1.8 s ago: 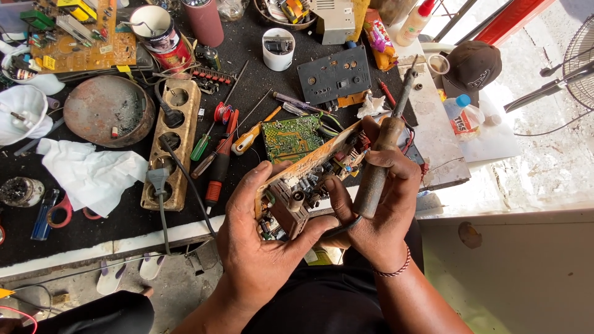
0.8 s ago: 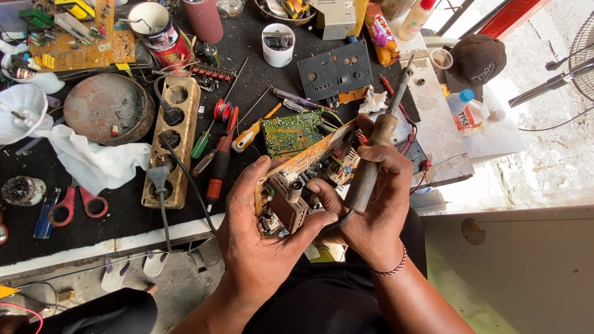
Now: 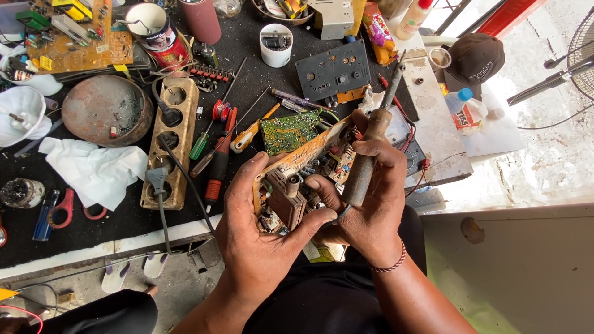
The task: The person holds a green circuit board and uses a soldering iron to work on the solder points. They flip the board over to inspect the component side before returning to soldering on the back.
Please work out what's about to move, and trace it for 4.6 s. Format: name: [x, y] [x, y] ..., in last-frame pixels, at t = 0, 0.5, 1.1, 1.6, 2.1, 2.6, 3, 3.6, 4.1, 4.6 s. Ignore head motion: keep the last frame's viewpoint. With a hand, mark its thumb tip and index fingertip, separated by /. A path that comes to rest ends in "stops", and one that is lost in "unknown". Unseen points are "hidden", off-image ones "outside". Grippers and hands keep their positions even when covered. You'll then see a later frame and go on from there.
large green circuit board: [307, 172] [310, 173] [311, 172] [309, 170] [305, 169] [302, 167] [307, 169] [303, 165] [302, 168] [293, 169]
soldering iron with wooden handle: [375, 132] [379, 129] [377, 136] [376, 134] [371, 132] [370, 130] [369, 128] [368, 130] [371, 129] [363, 130]
left hand: [328, 214]/[256, 162] [335, 216]/[261, 163] [335, 218]/[261, 159] [333, 217]/[260, 156] [327, 219]/[258, 156] [324, 216]/[255, 149] [333, 224]/[261, 154] [319, 217]/[255, 145] [316, 218]/[254, 149] [299, 218]/[245, 155]
right hand: [315, 182]/[359, 152] [318, 180]/[363, 150] [316, 183]/[357, 152] [317, 184]/[358, 154] [310, 181]/[354, 149] [312, 183]/[353, 149] [310, 179]/[349, 145] [319, 175]/[352, 145] [319, 173]/[355, 145] [303, 175]/[340, 146]

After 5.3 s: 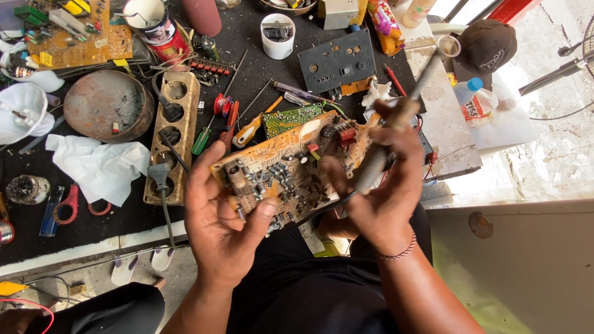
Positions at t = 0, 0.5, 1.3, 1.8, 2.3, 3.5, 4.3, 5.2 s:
large green circuit board: [292, 167] [290, 153] [293, 147] [293, 141] [293, 144] [300, 150] stops
soldering iron with wooden handle: [396, 121] [420, 115] [430, 128] [423, 127] [419, 135] [375, 168] [359, 191] [329, 203]
left hand: [268, 204]/[218, 150] [264, 164]/[208, 116] [256, 160]/[201, 119] [260, 163]/[170, 127] [270, 171]/[274, 164] [275, 197]/[271, 184] [276, 198]/[276, 186] [274, 198]/[271, 180]
right hand: [323, 162]/[374, 134] [361, 154]/[411, 130] [359, 164]/[417, 147] [353, 164]/[409, 146] [351, 174]/[403, 158] [340, 195]/[363, 185] [380, 214]/[363, 176] [338, 216]/[335, 194]

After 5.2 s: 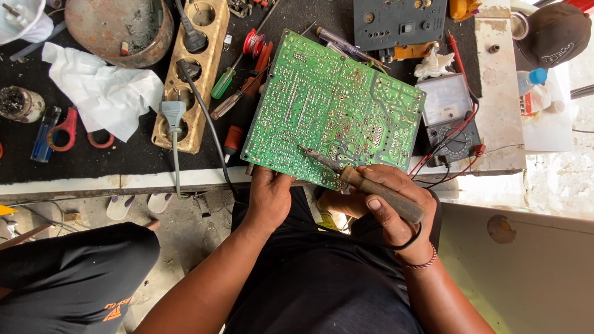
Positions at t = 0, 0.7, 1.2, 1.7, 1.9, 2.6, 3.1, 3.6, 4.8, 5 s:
left hand: [293, 165]/[292, 144] [292, 164]/[292, 144] [291, 165]/[292, 145] [291, 165]/[293, 145] [291, 165]/[293, 146] [292, 163]/[294, 146] [288, 169]/[289, 152] [289, 172]/[291, 154] [291, 163]/[297, 156] [292, 161]/[299, 158]

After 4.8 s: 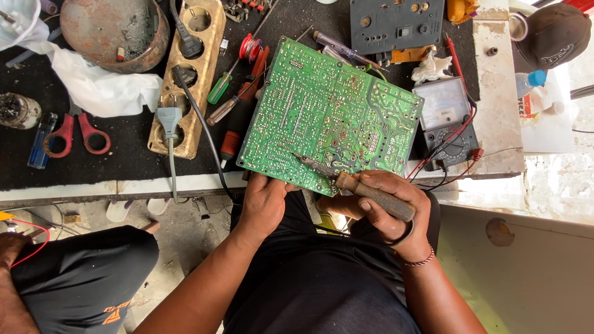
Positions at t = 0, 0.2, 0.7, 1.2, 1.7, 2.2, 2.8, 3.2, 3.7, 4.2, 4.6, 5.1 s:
left hand: [289, 167]/[294, 160] [289, 164]/[296, 162] [289, 160]/[298, 164] [286, 166]/[293, 168] [287, 174]/[292, 160] [287, 173]/[290, 157] [288, 171]/[291, 154] [289, 172]/[290, 154] [289, 170]/[290, 151] [292, 169]/[293, 148] stops

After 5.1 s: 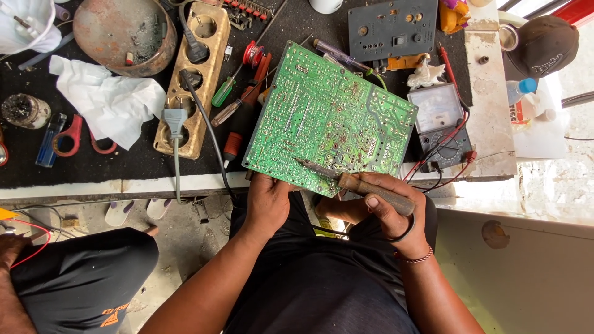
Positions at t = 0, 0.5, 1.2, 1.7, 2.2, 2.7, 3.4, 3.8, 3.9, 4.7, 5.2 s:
soldering iron with wooden handle: [356, 186] [357, 186] [357, 186] [358, 185] [360, 184] [360, 184] [358, 185] [358, 187] [359, 187] [362, 183] [369, 166]
left hand: [291, 169]/[291, 148] [292, 171]/[292, 152] [294, 171]/[296, 154] [293, 169]/[296, 153] [293, 168]/[295, 153] [291, 167]/[294, 153] [292, 168]/[296, 157] [288, 166]/[293, 155] [289, 167]/[294, 156] [290, 166]/[295, 158] [302, 166]/[304, 170]
right hand: [365, 196]/[363, 176] [367, 197]/[365, 177] [366, 196]/[363, 175] [366, 195]/[364, 176] [371, 193]/[370, 173] [368, 194]/[369, 175] [368, 195]/[369, 176] [368, 197]/[369, 177] [365, 197]/[366, 176] [376, 196]/[379, 176] [337, 212]/[364, 182]

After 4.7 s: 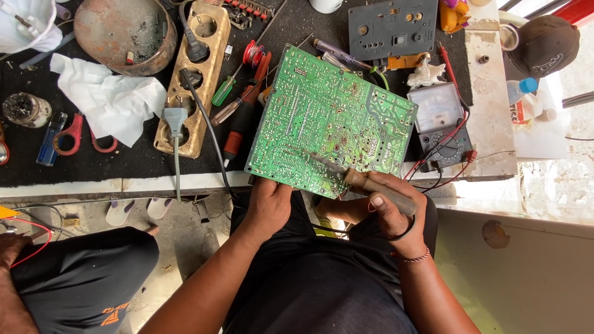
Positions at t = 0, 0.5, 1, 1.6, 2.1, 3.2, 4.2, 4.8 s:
large green circuit board: [330, 121] [335, 124] [330, 90] [330, 83] [327, 98] [342, 127] stops
soldering iron with wooden handle: [362, 182] [369, 164] [423, 78] [428, 60] [413, 90] [378, 167] [389, 203] [383, 201]
left hand: [290, 165]/[295, 157] [301, 165]/[304, 169] [326, 110]/[333, 103] [327, 96]/[332, 94] [322, 114]/[327, 112] [305, 171]/[298, 155] [309, 178]/[298, 153] [309, 181]/[296, 155]
right hand: [376, 196]/[379, 175] [336, 211]/[363, 180] [385, 115]/[415, 99] [388, 98]/[424, 83] [376, 125]/[405, 113] [347, 194]/[364, 185] [420, 222]/[399, 193] [415, 219]/[393, 192]

